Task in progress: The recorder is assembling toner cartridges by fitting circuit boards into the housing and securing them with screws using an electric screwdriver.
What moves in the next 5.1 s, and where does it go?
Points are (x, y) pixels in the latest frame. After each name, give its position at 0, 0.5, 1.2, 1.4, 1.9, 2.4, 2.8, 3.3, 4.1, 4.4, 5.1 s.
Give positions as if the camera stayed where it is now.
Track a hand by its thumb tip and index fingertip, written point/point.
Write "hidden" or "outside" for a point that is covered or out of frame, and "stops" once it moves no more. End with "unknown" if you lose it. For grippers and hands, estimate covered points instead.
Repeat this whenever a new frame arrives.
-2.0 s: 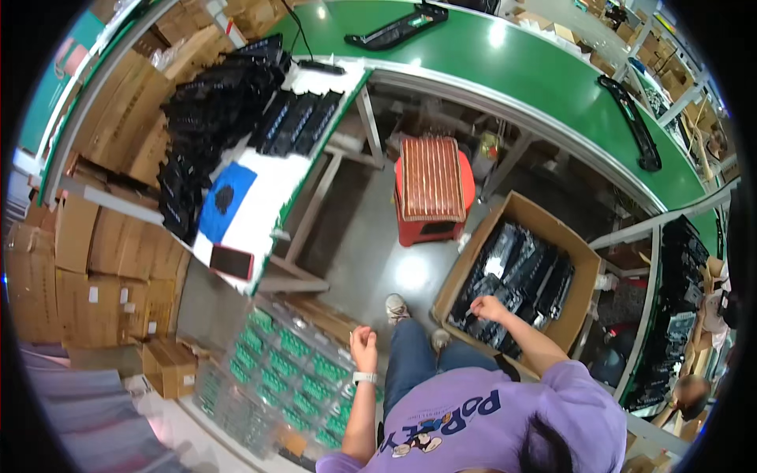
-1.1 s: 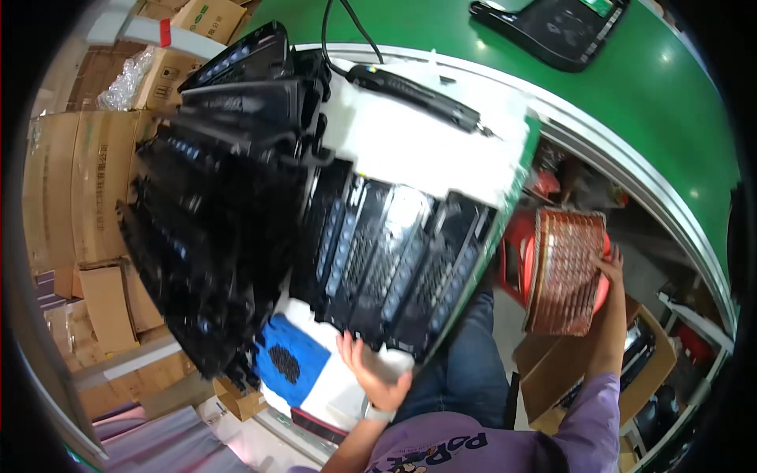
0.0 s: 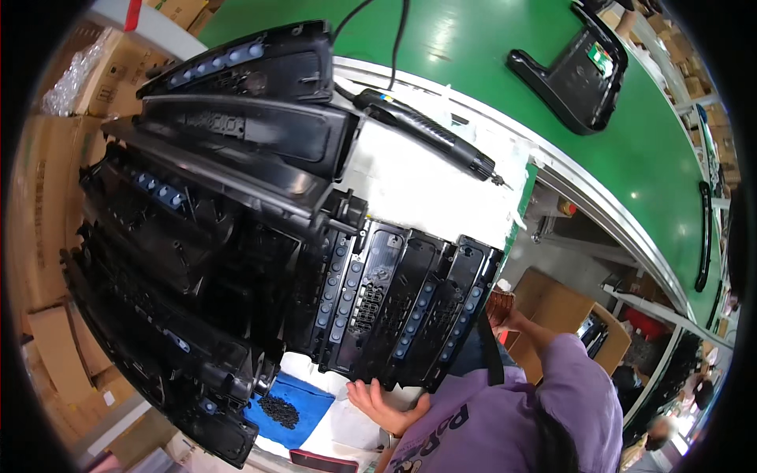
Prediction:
red stool with woven mat: (499, 312) hidden hidden hidden hidden hidden hidden hidden (422, 352) stops
black plastic housing: (459, 313) (459, 313) (446, 347) (448, 351) (444, 343) (442, 354) stops
black plastic housing: (408, 305) (408, 305) (392, 336) (393, 344) (398, 334) (394, 344) stops
black plastic housing: (365, 298) (365, 298) (365, 298) (365, 298) (359, 319) stops
left hand: (427, 390)/(372, 380) (433, 389)/(390, 382) (438, 373)/(412, 367) (449, 371)/(418, 370) (452, 364)/(417, 363) (450, 370)/(418, 367) (450, 368)/(417, 367) (388, 461)/(387, 461) (362, 448)/(353, 453) (359, 440)/(349, 448) (351, 449)/(339, 458)
right hand: (493, 330)/(496, 305) (515, 277)/(505, 267) (414, 334)/(377, 320) (421, 338)/(385, 324) (379, 299)/(338, 290) (443, 341)/(400, 322) (435, 330)/(393, 318) (450, 425)/(436, 437) (411, 434)/(402, 441) (384, 441)/(379, 448) (382, 434)/(376, 440)

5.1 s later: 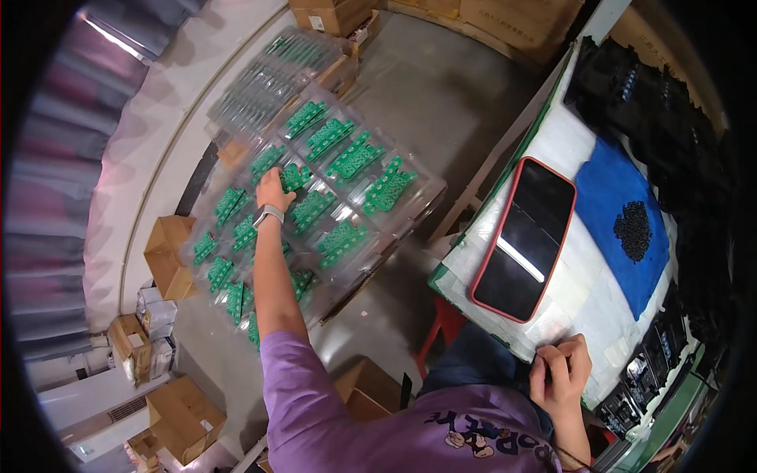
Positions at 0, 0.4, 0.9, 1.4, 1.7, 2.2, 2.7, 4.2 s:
green circuit board: hidden hidden hidden hidden (308, 137) (525, 381) (659, 418) (639, 381)
green circuit board: hidden hidden hidden hidden hidden (513, 370) (639, 394) (639, 393)
left hand: (290, 193)/(277, 170) (294, 183)/(270, 169) (342, 146)/(329, 122) (329, 136)/(322, 123) (306, 129)/(288, 118) (526, 401)/(542, 325) (657, 386)/(656, 363) (650, 390)/(650, 357)
right hand: (544, 358)/(545, 352) (545, 353)/(547, 349) (546, 356)/(547, 352) (539, 351)/(543, 348) (539, 350)/(544, 344) (565, 435)/(595, 424) (653, 433)/(668, 420) (646, 383)/(654, 371)

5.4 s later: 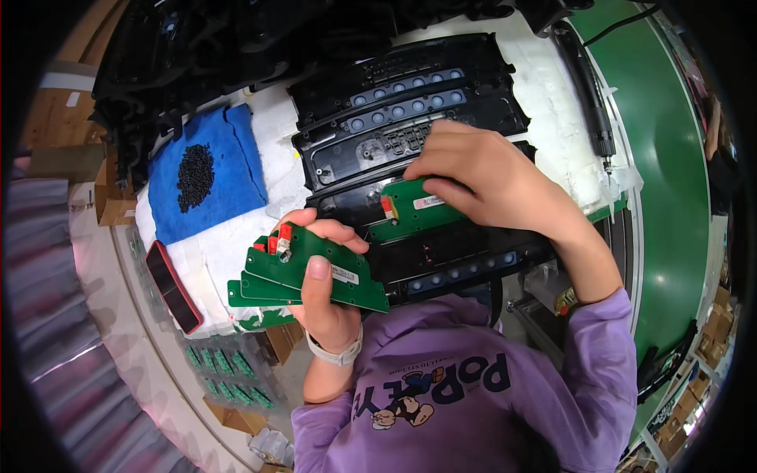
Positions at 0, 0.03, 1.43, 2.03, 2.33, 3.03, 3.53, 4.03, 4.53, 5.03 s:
green circuit board: (329, 267) (329, 268) (377, 247) (516, 176) (479, 91) (428, 225) (416, 155) (407, 127) (402, 131) (408, 127)
green circuit board: (270, 287) (270, 288) (356, 329) (377, 353) (322, 329) (353, 260) (265, 219) (279, 216) (278, 210) (290, 197)
green circuit board: (252, 297) (252, 297) hidden (362, 368) (265, 342) (315, 249) (210, 192) (226, 184) (214, 182) (220, 227)
left hand: (311, 258)/(305, 210) (311, 258)/(306, 209) (296, 310)/(350, 272) (401, 344)/(390, 317) (337, 322)/(327, 265) (387, 287)/(410, 232) (243, 192)/(288, 161) (264, 187)/(291, 168) (244, 177)/(290, 159) (296, 185)/(267, 138)
right hand: (435, 187)/(421, 172) (435, 188)/(421, 172) (427, 274)/(411, 261) (558, 173)/(547, 143) (525, 86)/(502, 54) (531, 231)/(453, 195) (470, 188)/(467, 171) (445, 154)/(446, 144) (442, 157)/(432, 136) (333, 217)/(319, 166)

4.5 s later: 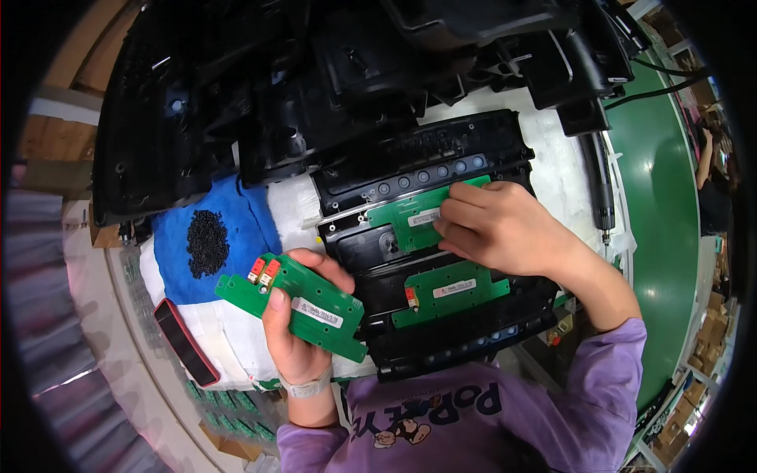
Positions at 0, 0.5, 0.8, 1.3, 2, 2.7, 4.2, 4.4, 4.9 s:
green circuit board: (310, 305) (331, 296) (386, 194) (419, 158) (419, 165) (424, 155) stops
green circuit board: (246, 284) (272, 357) (282, 322) (333, 262) (342, 232) (350, 329) (465, 344) (469, 338) (462, 327)
left hand: (281, 285)/(321, 256) (353, 325)/(305, 252) (248, 298)/(278, 237) (337, 227)/(351, 194) (361, 218)/(373, 199) (270, 342)/(352, 195) (443, 359)/(445, 337) (441, 357)/(446, 331) (433, 353)/(429, 325)
right hand: (460, 244)/(453, 227) (371, 325)/(356, 276) (451, 222)/(446, 208) (451, 135)/(439, 124) (457, 160)/(452, 125) (489, 165)/(486, 137) (489, 332)/(478, 319) (494, 333)/(492, 320) (489, 341)/(491, 329)

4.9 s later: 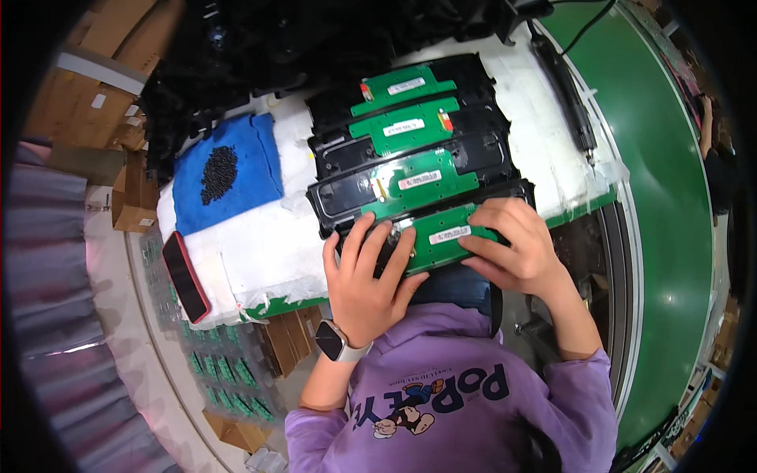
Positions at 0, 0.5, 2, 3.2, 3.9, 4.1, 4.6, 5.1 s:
black electric screwdriver: (564, 95) (564, 95) (635, 2) outside outside outside outside outside
left hand: (418, 275)/(410, 234) (413, 280)/(401, 238) (271, 93)/(291, 95) (384, 122)/(407, 127) (384, 124)/(403, 127) (371, 113)/(396, 122) (358, 134)/(365, 138) (375, 145)/(375, 143)
right hand: (478, 262)/(475, 239) (471, 265)/(469, 240) (652, 60)/outside unknown

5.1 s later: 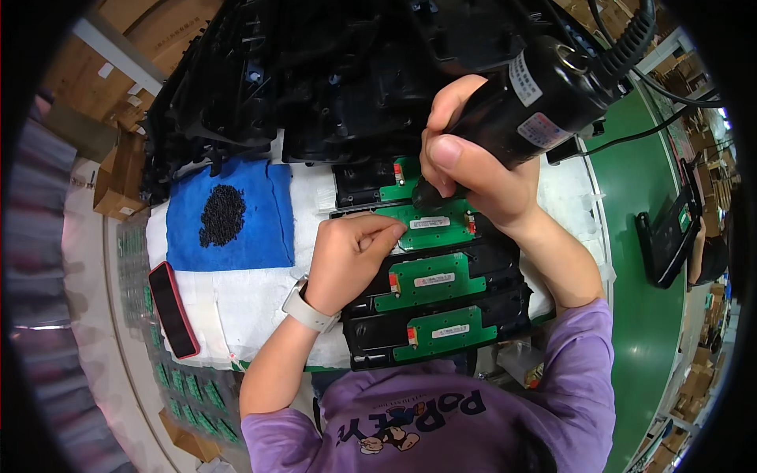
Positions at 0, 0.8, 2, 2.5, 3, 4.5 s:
black electric screwdriver: (511, 124) (450, 116) (534, 135) (490, 129) (520, 133) (538, 147)
left hand: (399, 232)/(397, 228) (383, 223)/(391, 215) (326, 204)/(347, 190) (333, 193)/(348, 185) (349, 200)/(361, 200) (337, 178)/(348, 176)
right hand: (431, 144)/(435, 118) (381, 178)/(387, 149) (452, 158)/(455, 130) (405, 171)/(423, 153) (437, 164)/(436, 140) (485, 169)/(465, 141)

